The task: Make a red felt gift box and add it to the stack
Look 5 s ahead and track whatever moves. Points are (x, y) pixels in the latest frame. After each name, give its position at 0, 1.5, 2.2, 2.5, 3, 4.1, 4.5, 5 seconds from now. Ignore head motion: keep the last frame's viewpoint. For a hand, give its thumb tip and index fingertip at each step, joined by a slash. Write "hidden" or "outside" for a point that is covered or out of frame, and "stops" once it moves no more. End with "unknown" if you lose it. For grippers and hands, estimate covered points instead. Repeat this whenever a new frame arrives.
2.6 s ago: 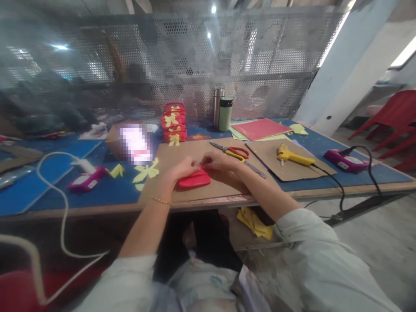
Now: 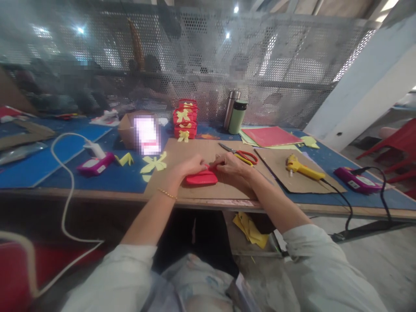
left hand: (207, 169)/(201, 170) (207, 169)/(200, 170) (208, 169)/(200, 170) (208, 169)/(200, 169) (208, 169)/(200, 169) (210, 167)/(200, 170) (207, 166)/(201, 169) (201, 152)/(198, 156)
right hand: (219, 168)/(208, 171) (219, 168)/(209, 172) (219, 169)/(209, 173) (219, 168)/(211, 173) (219, 169)/(211, 172) (219, 164)/(211, 166) (219, 164)/(211, 166) (218, 161)/(210, 161)

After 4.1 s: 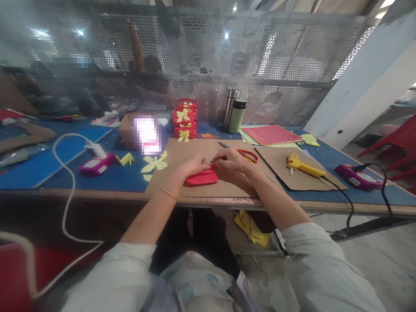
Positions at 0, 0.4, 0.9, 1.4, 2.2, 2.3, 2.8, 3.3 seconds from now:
red felt box piece: (202, 177) (202, 177) (204, 171) (206, 171) (208, 168) (208, 167) (206, 151) (211, 147)
left hand: (210, 166)/(201, 169) (208, 165)/(202, 168) (201, 151)/(198, 155) (201, 161)/(200, 162) (204, 157)/(202, 160) (204, 156)/(202, 159) (196, 146)/(197, 145) (206, 150)/(207, 147)
right hand: (219, 163)/(211, 165) (219, 163)/(211, 165) (219, 160)/(210, 160) (214, 158)/(213, 162) (214, 158)/(219, 161) (214, 156)/(218, 160) (211, 155)/(209, 154) (211, 153)/(211, 153)

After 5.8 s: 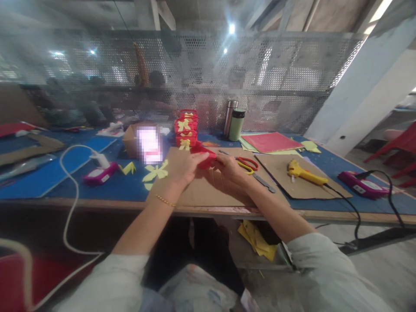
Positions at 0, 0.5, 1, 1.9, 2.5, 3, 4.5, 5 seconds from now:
right hand: (212, 161)/(206, 163) (207, 164)/(202, 158) (208, 161)/(202, 151) (213, 155)/(207, 151) (210, 161)/(206, 151) stops

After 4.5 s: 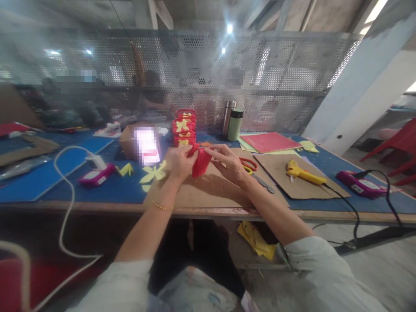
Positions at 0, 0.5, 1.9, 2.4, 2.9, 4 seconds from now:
yellow hot glue gun: (304, 173) (304, 173) (304, 173) (298, 170) (283, 162) (233, 167)
left hand: (197, 150)/(196, 157) (198, 152)/(197, 158) (197, 153)/(195, 155) (198, 154)/(200, 156) (199, 154)/(201, 155) (206, 157)/(206, 160)
right hand: (212, 160)/(202, 151) (214, 158)/(203, 150) (283, 162)/(274, 156) (294, 173)/(298, 170) (282, 163)/(280, 171) (239, 175)/(236, 176)

